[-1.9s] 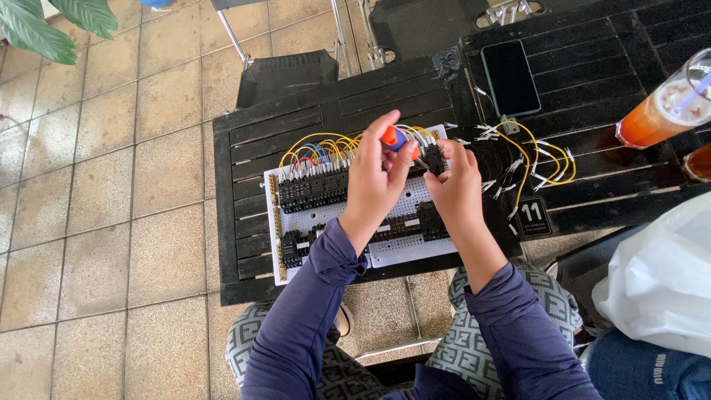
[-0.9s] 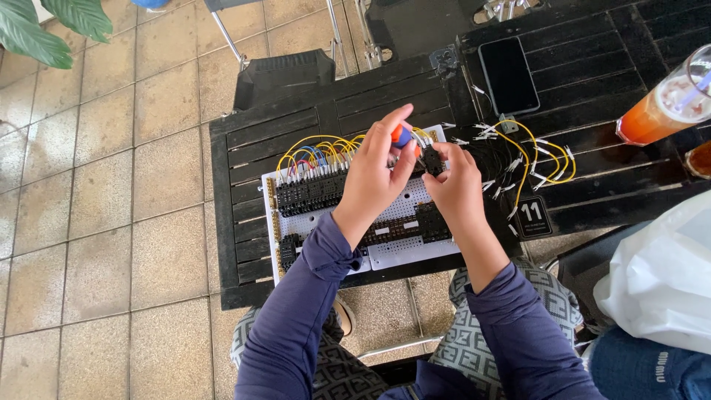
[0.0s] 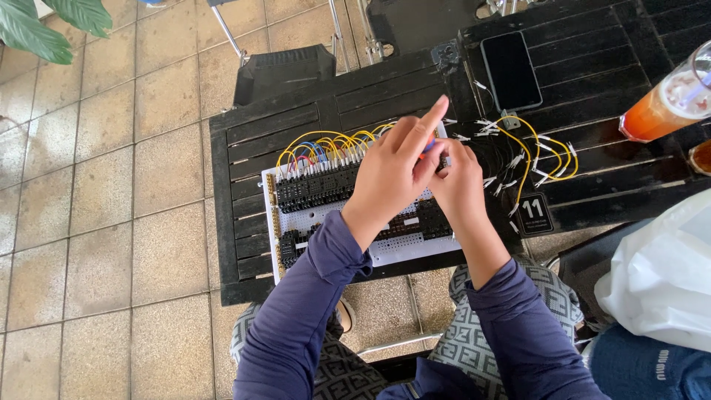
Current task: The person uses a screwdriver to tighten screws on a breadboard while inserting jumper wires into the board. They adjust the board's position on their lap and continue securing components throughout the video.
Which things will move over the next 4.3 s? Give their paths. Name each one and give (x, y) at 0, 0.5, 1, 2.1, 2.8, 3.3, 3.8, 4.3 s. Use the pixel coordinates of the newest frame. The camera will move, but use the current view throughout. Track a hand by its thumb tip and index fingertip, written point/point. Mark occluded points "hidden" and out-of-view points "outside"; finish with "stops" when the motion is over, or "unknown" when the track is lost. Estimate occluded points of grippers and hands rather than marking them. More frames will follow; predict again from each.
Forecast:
blue and orange screwdriver: (430, 147) (431, 138) hidden (415, 133) (394, 186) (389, 187) stops
black jumper wire with white ends: hidden hidden hidden (452, 209) (431, 172) (434, 169) (433, 187) (434, 168)
left hand: (438, 143)/(445, 104) (444, 143)/(431, 125) (435, 136)/(447, 106) (406, 140)/(412, 122) (374, 199)/(392, 182) (392, 193)/(388, 181) stops
right hand: (430, 161)/(437, 142) (435, 170)/(441, 144) (432, 173)/(439, 143) (438, 187)/(454, 132) (440, 171)/(434, 175) (436, 162)/(433, 160) (439, 193)/(430, 195) (432, 162)/(434, 159)

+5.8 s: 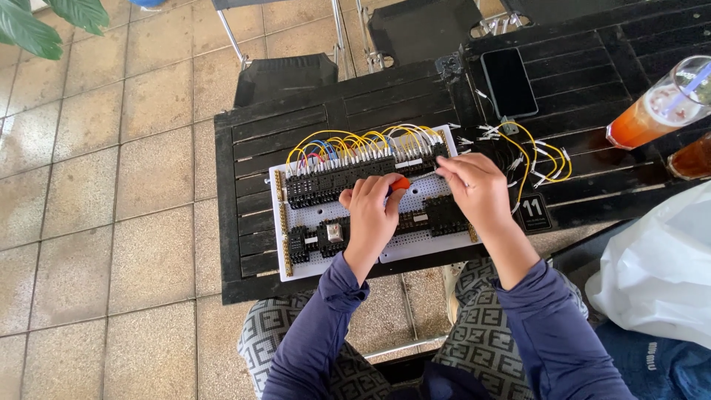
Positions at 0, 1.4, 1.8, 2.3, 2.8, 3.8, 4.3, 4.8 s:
blue and orange screwdriver: (400, 184) (404, 186) (397, 204) (371, 192) (387, 190) (393, 191) stops
black jumper wire with white ends: (439, 168) (437, 170) (450, 164) (446, 182) (440, 182) (438, 187) (436, 185) (432, 184)
left hand: (405, 189)/(399, 179) (408, 190)/(403, 181) (391, 209)/(396, 201) (373, 202)/(369, 184) (386, 199)/(385, 182) (393, 199)/(393, 182) stops
right hand: (441, 168)/(437, 162) (439, 177)/(434, 171) (453, 173)/(450, 162) (451, 185)/(446, 174) (445, 187)/(443, 180) (446, 187)/(441, 180) (442, 187)/(438, 182) (439, 189)/(436, 183)

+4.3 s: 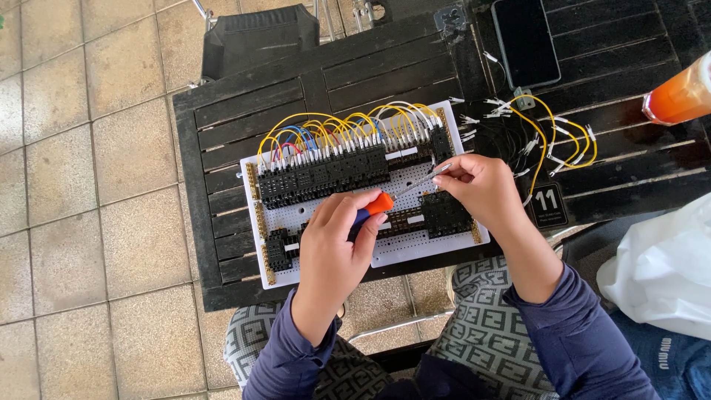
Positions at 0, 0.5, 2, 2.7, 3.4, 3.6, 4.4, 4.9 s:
blue and orange screwdriver: (381, 203) (382, 205) (396, 219) (437, 196) hidden hidden (415, 181) (443, 195)
left hand: (380, 211)/(378, 191) (382, 213)/(380, 192) (394, 227)/(378, 200) (434, 206)/(429, 180) (477, 187)/(478, 162) (472, 188)/(471, 158) (445, 170)/(424, 155) (459, 181)/(451, 173)
right hand: (441, 181)/(436, 174) (437, 182)/(434, 175) (442, 180)/(438, 174) (442, 180)/(436, 175) (449, 179)/(448, 181) (441, 178)/(444, 181) (448, 180)/(441, 178) (462, 193)/(456, 199)

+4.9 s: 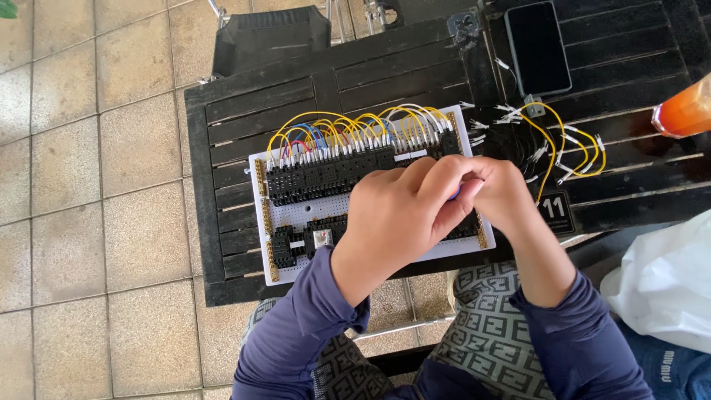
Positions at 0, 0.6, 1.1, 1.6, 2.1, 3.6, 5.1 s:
blue and orange screwdriver: (453, 193) (461, 197) (462, 196) hidden hidden (464, 210) hidden
left hand: (469, 180)/(462, 172) (476, 185)/(472, 177) (478, 185)/(469, 177) (478, 201)/(489, 178) (511, 203)/(497, 151) (486, 190)/(470, 183) (482, 183)/(480, 173)
right hand: (469, 194)/(463, 200) (463, 187)/(464, 194) (468, 191)/(455, 186) (460, 203)/(453, 186) (460, 180)/(482, 191) (464, 191)/(447, 183) (462, 191)/(448, 185)

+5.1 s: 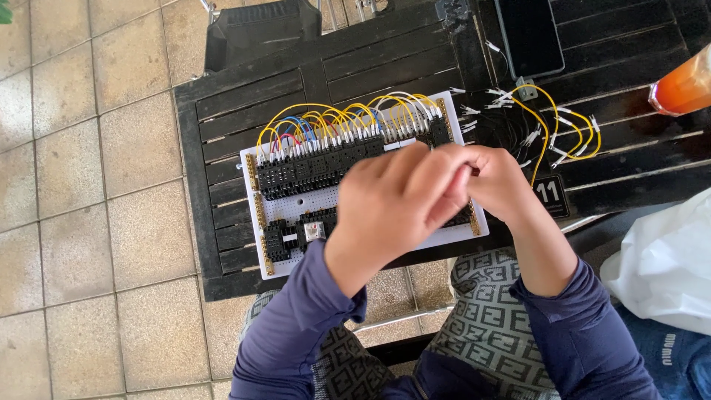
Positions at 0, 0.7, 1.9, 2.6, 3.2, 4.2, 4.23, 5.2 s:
blue and orange screwdriver: hidden hidden hidden (465, 208) hidden (441, 157) (434, 152) (453, 175)
left hand: (461, 169)/(461, 159) (446, 162)/(448, 154) (456, 193)/(495, 149) (482, 220)/(508, 178) (452, 179)/(489, 145) (437, 158)/(451, 120) (432, 156)/(444, 118) (454, 174)/(474, 138)
right hand: (454, 180)/(439, 175) (453, 177)/(457, 185) (455, 181)/(470, 188) (445, 177)/(460, 186) (455, 169)/(458, 174) (441, 170)/(436, 168) (441, 170)/(436, 167) (448, 179)/(456, 185)

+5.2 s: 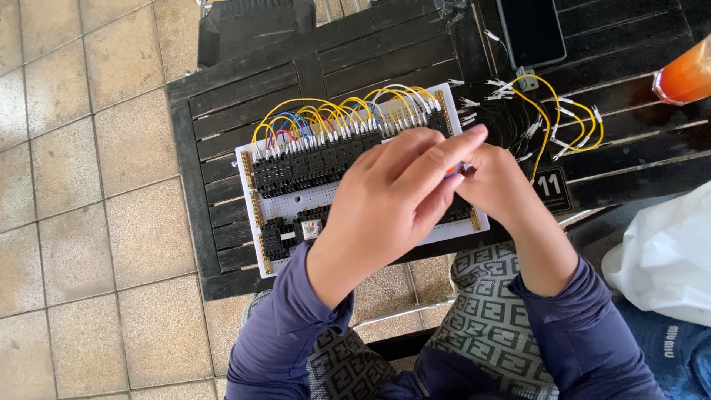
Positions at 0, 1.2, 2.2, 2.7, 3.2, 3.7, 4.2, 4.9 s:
blue and orange screwdriver: (453, 171) (461, 176) (463, 187) (463, 193) (341, 220) (268, 230) (258, 234) (376, 175)
black jumper wire with white ends: hidden hidden hidden hidden (439, 169) (439, 152) (446, 149) (437, 152)
left hand: (454, 170)/(475, 133) (484, 192)/(510, 178) (472, 195)/(507, 166) (474, 198)/(482, 185) (315, 228)/(288, 193) (227, 246)/(205, 223) (212, 246)/(192, 218) (367, 170)/(349, 135)
right hand: (448, 174)/(457, 180) (456, 177)/(478, 175) (459, 177)/(467, 179) (448, 175)/(456, 164) (430, 189)/(437, 166) (440, 159)/(440, 159) (452, 155)/(452, 154) (442, 163)/(444, 160)

